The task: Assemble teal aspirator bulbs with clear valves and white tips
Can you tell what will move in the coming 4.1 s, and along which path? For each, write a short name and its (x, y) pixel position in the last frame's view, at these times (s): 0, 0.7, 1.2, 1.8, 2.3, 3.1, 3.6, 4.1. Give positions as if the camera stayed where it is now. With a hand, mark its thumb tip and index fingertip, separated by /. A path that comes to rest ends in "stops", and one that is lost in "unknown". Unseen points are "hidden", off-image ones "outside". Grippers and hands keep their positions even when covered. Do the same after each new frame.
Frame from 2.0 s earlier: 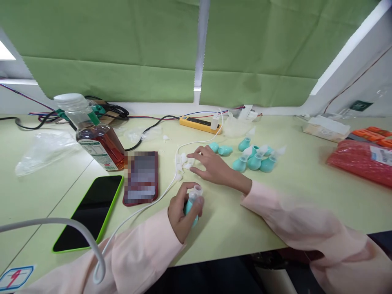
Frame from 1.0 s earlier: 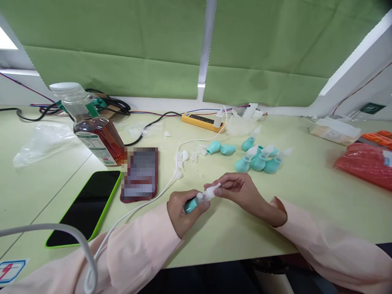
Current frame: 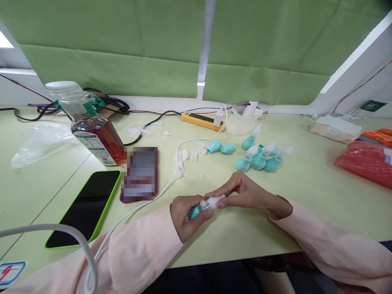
teal aspirator bulb with clear valve: (195, 212) (218, 181) (230, 161) stops
white aspirator tip: (224, 178) (245, 157) (238, 147) stops
clear plastic valve: (194, 155) (194, 155) (194, 155) (192, 158) (199, 183) (193, 183) (201, 189) (200, 191)
left hand: (213, 210)/(211, 215) (208, 205)/(206, 180) (201, 200)/(207, 206) (201, 205)/(208, 209) (202, 187)/(193, 176) (197, 184)/(195, 175) (204, 195)/(200, 185) (208, 195)/(202, 188)

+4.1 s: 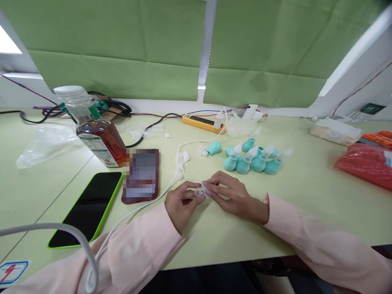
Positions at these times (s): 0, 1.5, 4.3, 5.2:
teal aspirator bulb: (274, 152) (274, 152) hidden (229, 201)
clear plastic valve: (200, 192) (208, 197) (200, 184) (205, 196)
left hand: (208, 196)/(202, 189) (207, 204)/(206, 199) (201, 180)/(194, 183) (210, 199)/(201, 193)

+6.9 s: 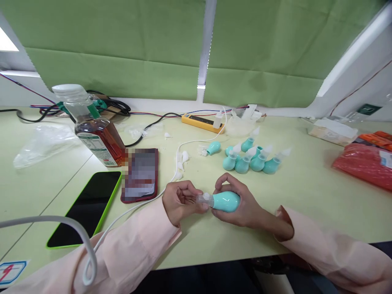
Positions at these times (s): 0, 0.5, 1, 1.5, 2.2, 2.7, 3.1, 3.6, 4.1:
teal aspirator bulb: (227, 202) (222, 201) (222, 203) (218, 201) (174, 177) (184, 195) (186, 193) (192, 205) (192, 209)
clear plastic valve: (205, 200) (204, 198) (203, 199) (201, 188) (159, 164) (191, 179) (196, 185) (204, 200) (205, 203)
white aspirator tip: (185, 156) (185, 156) (185, 156) (185, 156) (185, 156) (192, 157) (207, 174) (212, 198) (213, 200)
left hand: (210, 211)/(200, 200) (212, 199)/(195, 199) (212, 208)/(198, 203) (207, 192)/(203, 189) (163, 162)/(164, 162) (197, 183)/(191, 185) (201, 188)/(196, 185) (209, 205)/(208, 198) (209, 208)/(211, 201)
right hand: (214, 213)/(219, 192) (216, 204)/(213, 197) (214, 223)/(211, 201) (211, 207)/(212, 194) (196, 155)/(191, 146) (193, 161)/(190, 158) (209, 178)/(199, 172) (219, 204)/(209, 198) (213, 207)/(205, 199)

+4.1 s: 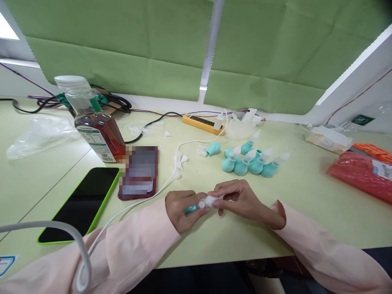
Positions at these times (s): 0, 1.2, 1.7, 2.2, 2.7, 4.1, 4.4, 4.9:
teal aspirator bulb: (190, 209) (234, 180) stops
clear plastic valve: (203, 203) (240, 172) stops
white aspirator tip: (212, 200) (245, 167) stops
teal aspirator bulb: (257, 154) (257, 154) (262, 149) (252, 176) (211, 183) stops
clear plastic valve: (178, 164) (178, 164) (177, 167) (177, 165) (184, 178) (186, 171) (207, 204) (208, 205)
left hand: (208, 208)/(210, 201) (199, 197)/(206, 197) (175, 174)/(183, 166) (176, 176)/(178, 173) (180, 182)/(186, 175) unknown
right hand: (212, 207)/(204, 199) (271, 146)/(262, 145) (269, 145)/(265, 145) (261, 164)/(259, 163) (209, 186)/(207, 168) (188, 176)/(183, 167) (214, 207)/(206, 193) (210, 208)/(204, 202)

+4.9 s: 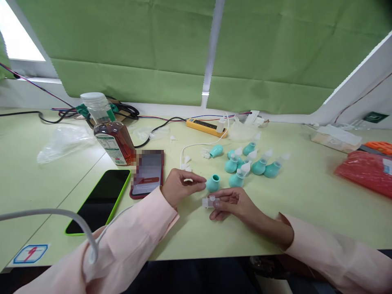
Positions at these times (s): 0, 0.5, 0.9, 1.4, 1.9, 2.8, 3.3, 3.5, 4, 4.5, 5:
teal aspirator bulb: (213, 184) (213, 184) (213, 184) (213, 184) (213, 184) (213, 184) (213, 184) (213, 184) (213, 184) (213, 184) (200, 194)
clear plastic valve: (211, 202) (208, 198) (209, 198) (208, 202) (209, 200) (209, 200) (209, 201) (209, 201) (210, 202) (233, 186) (227, 191)
left hand: (207, 184)/(207, 181) (209, 201)/(210, 193) (209, 198)/(211, 196) (209, 197)/(211, 200) (210, 209)/(216, 197) (212, 206)/(211, 196) (212, 218)/(213, 198) (213, 214)/(213, 198) (213, 209)/(212, 197) (216, 199)/(211, 170) (204, 201)/(210, 192)
right hand: (213, 205)/(207, 200) (209, 212)/(210, 201) (212, 207)/(210, 200) (210, 210)/(211, 201) (211, 209)/(216, 202) (213, 211)/(214, 203) (214, 213)/(214, 211) (215, 213)/(212, 211) (214, 215)/(211, 206) (235, 192)/(236, 185) (231, 202)/(229, 192)

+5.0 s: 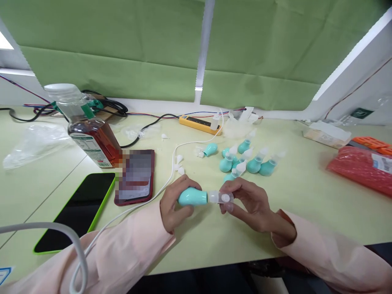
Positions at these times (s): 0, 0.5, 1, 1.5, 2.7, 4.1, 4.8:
teal aspirator bulb: (192, 197) (189, 201) (189, 204) (190, 206) (173, 198) (182, 206) (181, 210)
clear plastic valve: (220, 198) (216, 205) (211, 207) (210, 207) (193, 191) (200, 206) (198, 204)
white aspirator tip: (181, 171) (181, 171) (181, 171) (181, 171) (203, 179) (209, 206) (208, 203)
left hand: (196, 207)/(203, 196) (209, 214)/(202, 200) (207, 217)/(203, 203) (208, 217)/(203, 203) (193, 196)/(192, 190) (202, 211)/(203, 207) (200, 211)/(204, 202)
right hand: (226, 207)/(224, 196) (221, 213)/(213, 200) (218, 213)/(209, 204) (211, 215)/(203, 206) (205, 179)/(194, 173) (215, 214)/(210, 214) (211, 213)/(209, 211)

